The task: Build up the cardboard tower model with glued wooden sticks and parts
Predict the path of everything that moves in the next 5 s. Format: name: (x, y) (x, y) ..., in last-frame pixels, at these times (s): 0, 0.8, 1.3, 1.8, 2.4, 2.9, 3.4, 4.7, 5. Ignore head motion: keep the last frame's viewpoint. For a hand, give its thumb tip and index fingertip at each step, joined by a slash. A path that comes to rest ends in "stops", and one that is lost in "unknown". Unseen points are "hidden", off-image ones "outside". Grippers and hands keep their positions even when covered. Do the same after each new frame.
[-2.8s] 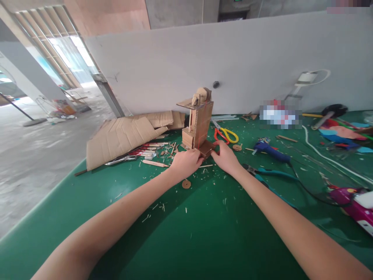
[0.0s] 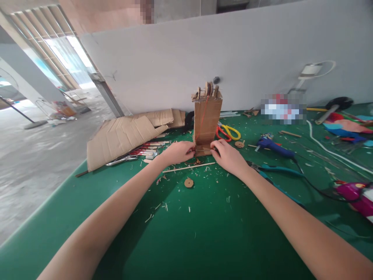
left hand: (194, 153)/(192, 154) (195, 152)/(194, 150) (194, 151)/(191, 153) (192, 148)/(191, 149) (194, 150)/(192, 153) (195, 153)/(194, 151) (195, 151)/(192, 154) (166, 152)/(165, 152) (175, 144)/(173, 144)

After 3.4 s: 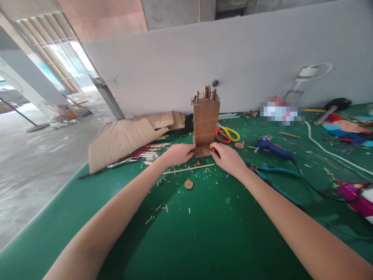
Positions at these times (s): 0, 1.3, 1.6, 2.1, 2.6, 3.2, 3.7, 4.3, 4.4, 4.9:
long thin wooden stick: (189, 169) (189, 169) (189, 169) (195, 168) (192, 161) (186, 157) (188, 160) (188, 159) (188, 158) (192, 161)
left hand: (194, 153)/(192, 155) (166, 154)/(164, 154) (175, 146)/(173, 146) (194, 171)/(188, 171) (181, 163)/(181, 165) (175, 158)/(175, 159) (177, 161)/(178, 164) (181, 159)/(179, 162) (182, 159)/(179, 163) (187, 163)/(183, 167)
right hand: (214, 153)/(211, 151) (215, 152)/(212, 149) (212, 153)/(209, 146) (206, 165)/(208, 166) (210, 160)/(209, 154) (223, 154)/(215, 150) (208, 160)/(209, 161) (208, 160)/(209, 162) (207, 161)/(209, 162) (208, 158)/(206, 158)

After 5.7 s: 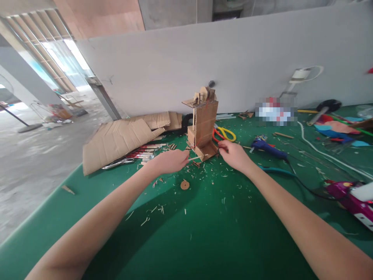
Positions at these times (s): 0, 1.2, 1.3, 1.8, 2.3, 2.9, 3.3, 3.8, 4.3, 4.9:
long thin wooden stick: (191, 159) (197, 157) (197, 157) (195, 157) (198, 156) stops
left hand: (188, 160)/(182, 163) (193, 158)/(191, 163) (193, 158)/(191, 164) (193, 161)/(189, 164) (194, 159)/(192, 166) (195, 158)/(195, 165) (197, 159)/(195, 164) (193, 159)/(191, 162) (194, 158)/(192, 166) (193, 158)/(192, 158)
right hand: (220, 148)/(216, 143) (213, 154)/(209, 150) (214, 154)/(209, 150) (214, 152)/(211, 151) (215, 150)/(212, 149) (215, 149)/(213, 146) (214, 150)/(212, 148) (214, 150)/(212, 149) (214, 151)/(212, 150) (213, 150)/(214, 145)

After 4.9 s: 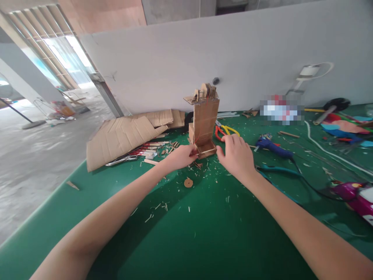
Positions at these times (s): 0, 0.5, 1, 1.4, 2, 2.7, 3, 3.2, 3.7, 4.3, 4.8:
long thin wooden stick: (203, 152) (204, 151) (203, 151) (203, 151) (202, 152) (176, 151) (195, 137) (223, 137) (216, 134) (223, 144) (176, 113)
left hand: (197, 156)/(196, 156) (195, 155)/(196, 157) (194, 155)/(194, 155) (194, 154)/(194, 153) (195, 155)/(194, 157) (169, 155)/(162, 161) (196, 151)/(193, 155) (218, 153)/(217, 147) (215, 150)/(215, 154) (214, 156)/(215, 158) (183, 126)/(182, 128)
right hand: (218, 148)/(220, 144) (189, 182)/(187, 177) (217, 149)/(216, 149) (222, 149)/(216, 143) (214, 150)/(217, 151) (224, 149)/(221, 141) (225, 139)/(221, 131) (217, 141)/(210, 138) (216, 139)/(209, 145) (214, 142)/(206, 142) (213, 156)/(207, 154)

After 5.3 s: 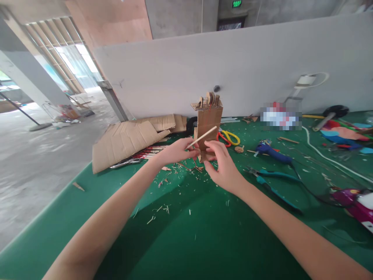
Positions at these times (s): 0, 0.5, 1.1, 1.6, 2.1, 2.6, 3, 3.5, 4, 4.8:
long thin wooden stick: (201, 138) (191, 158) (194, 156) (189, 157) (187, 158) (190, 160) (195, 161) stops
round cardboard disc: (209, 151) (207, 158) (210, 152) (209, 154) (212, 153) (209, 155) (210, 157) hidden hidden hidden
left hand: (199, 153)/(199, 151) (185, 161)/(183, 167) (187, 160)/(183, 166) (182, 161)/(177, 165) (180, 162)/(178, 166) (186, 164)/(182, 169) (189, 165)/(190, 169) (191, 166)/(189, 169) (194, 166)/(188, 170) (196, 165)/(194, 169)
right hand: (207, 163)/(200, 145) (208, 159)/(205, 161) (209, 152)/(209, 152) (209, 154)/(210, 155) (215, 154)/(212, 153) (212, 158)/(208, 157) (212, 157)/(209, 157) (210, 158)/(207, 157) (210, 157)/(209, 158) (205, 161)/(202, 162)

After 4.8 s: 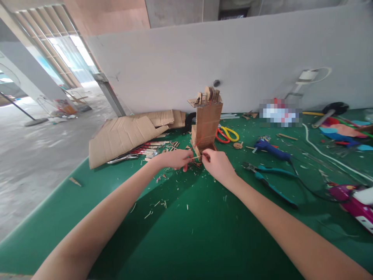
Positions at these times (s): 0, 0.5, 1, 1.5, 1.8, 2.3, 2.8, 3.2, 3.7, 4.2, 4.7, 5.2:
left hand: (194, 161)/(192, 165) (190, 160)/(185, 163) (194, 157)/(188, 163) (194, 157)/(190, 163) (195, 157)/(194, 160) (193, 156)/(189, 161) (194, 156)/(191, 162) (192, 160)/(190, 158) (190, 160)/(186, 160) (191, 158)/(186, 162) stops
right hand: (203, 157)/(200, 158) (221, 146)/(217, 150) (215, 149)/(212, 152) (215, 150)/(211, 151) (215, 150)/(212, 149) (208, 158)/(205, 151) (205, 158)/(202, 152) (205, 159)/(201, 152) (205, 158)/(203, 153) (206, 159)/(201, 153) (219, 155)/(211, 146) (221, 153)/(211, 147)

